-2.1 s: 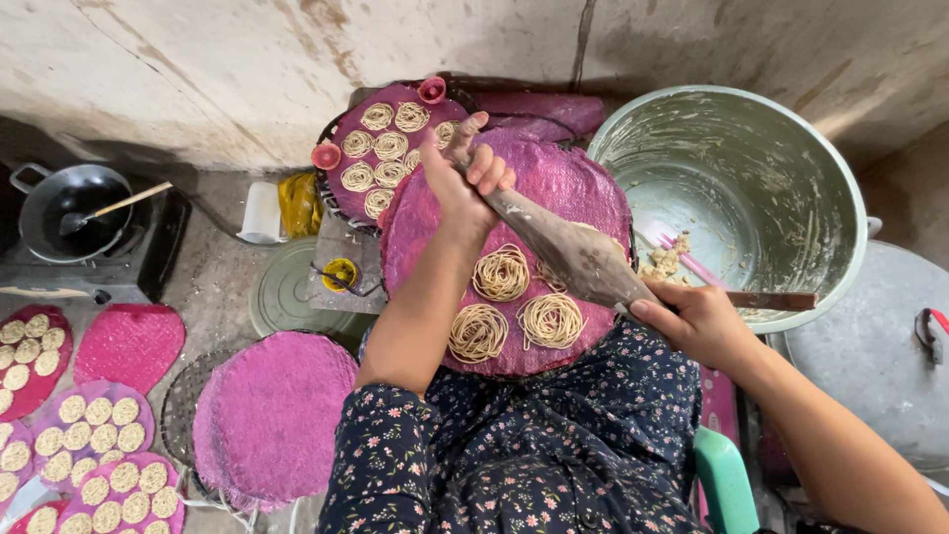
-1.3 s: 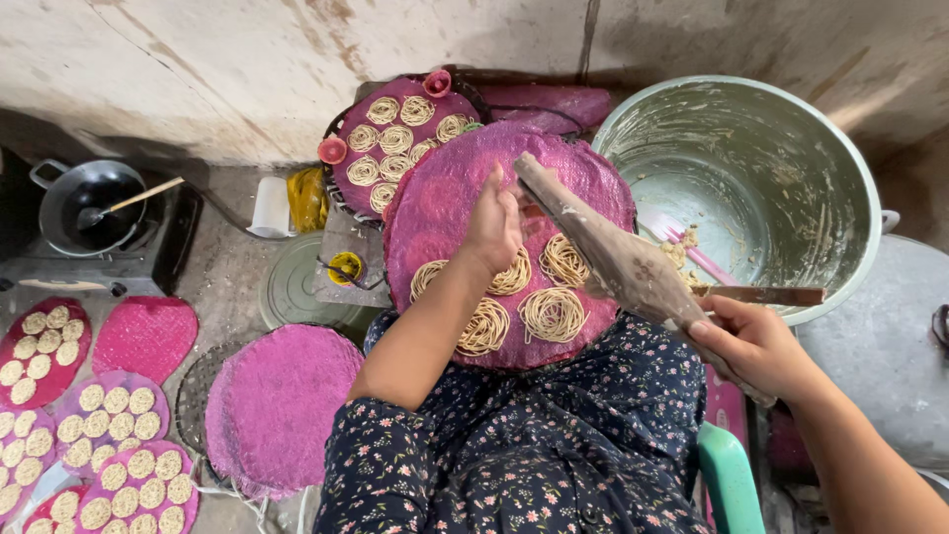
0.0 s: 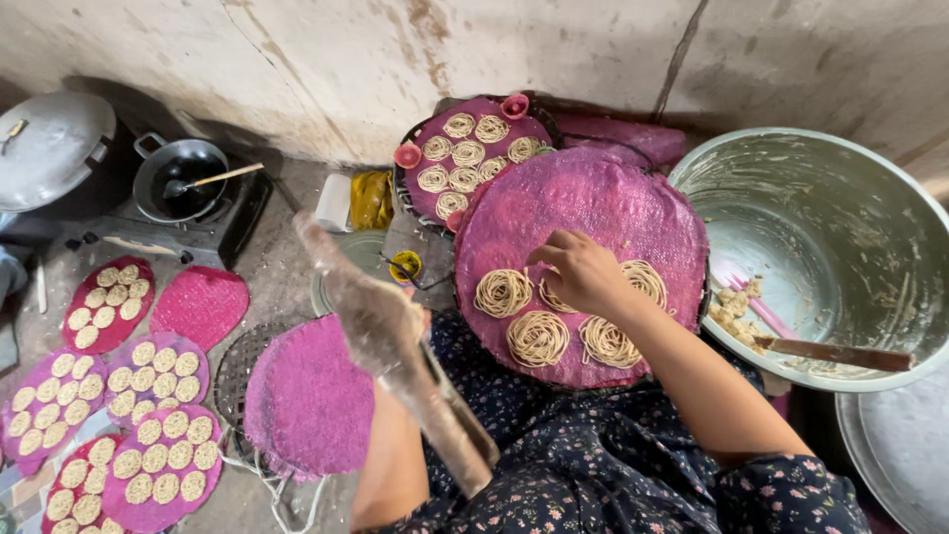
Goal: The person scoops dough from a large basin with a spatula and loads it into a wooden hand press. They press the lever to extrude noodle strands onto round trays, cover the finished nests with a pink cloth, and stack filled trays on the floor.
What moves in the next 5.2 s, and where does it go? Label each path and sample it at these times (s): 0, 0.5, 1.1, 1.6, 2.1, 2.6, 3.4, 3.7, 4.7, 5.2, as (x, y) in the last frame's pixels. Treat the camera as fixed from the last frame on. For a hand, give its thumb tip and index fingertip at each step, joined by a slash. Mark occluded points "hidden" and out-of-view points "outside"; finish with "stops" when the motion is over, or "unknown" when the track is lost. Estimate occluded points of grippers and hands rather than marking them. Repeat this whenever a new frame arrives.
wooden noodle press body with metal cylinder: (385, 338) (337, 381) (516, 297) (678, 346) (594, 321) (503, 259) (503, 267) (491, 273) (490, 286) (494, 288)
wooden press handle with white plunger: (371, 329) (322, 375) (523, 292) (698, 356) (896, 355) (666, 282) (621, 332) (615, 337) (610, 341) (611, 346)
long brown wooden spatula: (830, 353) (830, 353) (830, 353) (830, 353) (794, 350) (777, 349) (740, 351) (706, 335) (744, 352) (802, 385)
lump of pale yellow dough: (734, 316) (734, 316) (734, 316) (734, 316) (734, 316) (734, 316) (734, 316) (721, 302) (745, 306) (779, 297)
left hand: (395, 289)/(396, 286) (329, 336)/(334, 330) (538, 314)/(519, 291) (643, 361)/(642, 344) (613, 325)/(636, 296) (565, 290)/(564, 246) (552, 311)/(566, 265) (548, 315)/(554, 267) (545, 324)/(551, 283) (549, 325)/(555, 281)
right hand: (542, 272)/(529, 262) (544, 269)/(548, 262) (769, 290)/(777, 273) (666, 374)/(672, 322) outside (737, 343)/(745, 338) (720, 346)/(719, 349) (672, 327)/(686, 334) (724, 351)/(719, 351) (773, 380)/(781, 382)

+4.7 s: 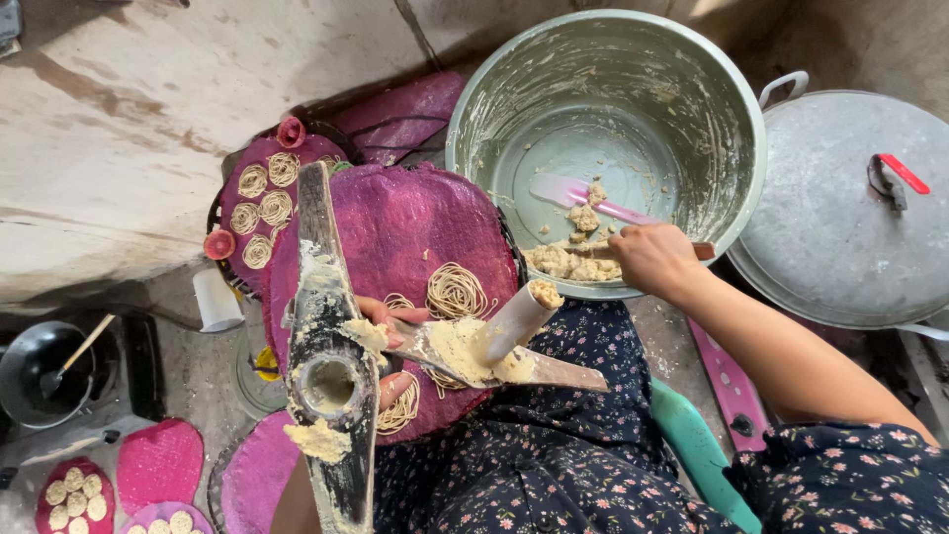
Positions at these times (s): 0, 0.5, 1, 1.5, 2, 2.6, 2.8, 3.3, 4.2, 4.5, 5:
wooden noodle press body with metal cylinder: (331, 384) (341, 378) (347, 378) (346, 369) (377, 341) (348, 369) (340, 371) (357, 348) (343, 357) (348, 347) (446, 236)
wooden press handle with white plunger: (482, 355) (488, 354) (492, 357) (490, 356) (504, 344) (489, 359) (485, 359) (494, 346) (487, 348) (484, 347) (544, 287)
long brown wooden spatula: (638, 251) (692, 261) (641, 243) (651, 256) (693, 228) (626, 247) (625, 248) (674, 238) (601, 237) (629, 235) (705, 193)
lump of pale yellow dough: (568, 263) (574, 257) (571, 263) (572, 269) (578, 263) (567, 265) (566, 263) (577, 256) (575, 264) (589, 267) (591, 216)
left hand: (414, 376)/(391, 339) (422, 370)/(397, 331) (427, 372)/(406, 340) (425, 362)/(405, 329) (420, 326)/(421, 293) (428, 367)/(410, 336) (419, 368)/(400, 330) (431, 349)/(413, 312) (426, 356)/(406, 324) (422, 348)/(408, 317) (497, 261)/(490, 214)
right hand: (626, 252)/(624, 253) (672, 264)/(681, 259) (632, 243)/(631, 244) (617, 265)/(637, 257) (672, 232)/(681, 220) (594, 249)/(608, 244) (590, 253)/(603, 245) (661, 247)/(667, 231) (579, 237)/(591, 237) (620, 240)/(623, 227) (693, 202)/(706, 184)

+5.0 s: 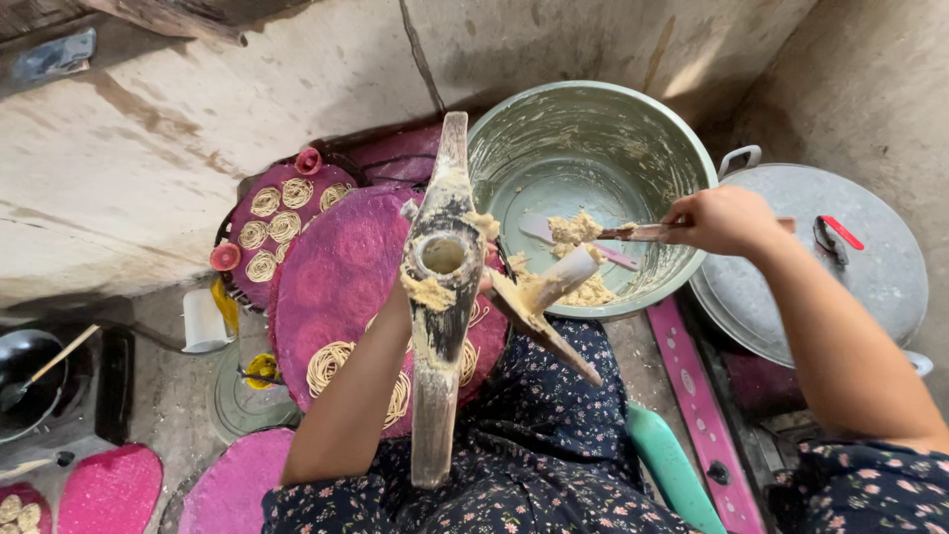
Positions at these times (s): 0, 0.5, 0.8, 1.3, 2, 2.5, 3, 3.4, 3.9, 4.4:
wooden noodle press body with metal cylinder: (442, 255) (415, 224) (418, 235) (458, 243) (524, 252) (530, 226) (528, 244) (507, 228) (532, 251) (532, 251)
wooden press handle with white plunger: (529, 309) (526, 276) (523, 289) (510, 328) (544, 314) (561, 290) (554, 311) (548, 303) (557, 322) (558, 312)
long brown wooden spatula: (675, 231) (587, 266) (588, 265) (656, 218) (655, 150) (709, 129) (636, 182) (683, 172) (622, 185) (683, 150)
lump of pale yellow dough: (574, 228) (568, 290) (567, 290) (567, 210) (526, 220) (520, 209) (523, 226) (500, 210) (520, 232) (521, 237)
left hand: (487, 282)/(483, 238) (474, 250)/(468, 204) (472, 263)/(468, 214) (484, 279)/(491, 236) (527, 240)/(526, 245) (517, 232)/(514, 230) (535, 235)/(533, 233) (513, 223)/(510, 217) (535, 246)/(531, 250) (525, 256)/(519, 249)
right hand: (665, 242)/(676, 228) (548, 271)/(563, 259) (553, 267)/(552, 243) (683, 235)/(675, 221) (616, 182)/(592, 175) (686, 146)/(699, 126) (600, 216)/(592, 201) (658, 191)/(677, 170) (563, 226)/(569, 217) (650, 170)/(673, 147)

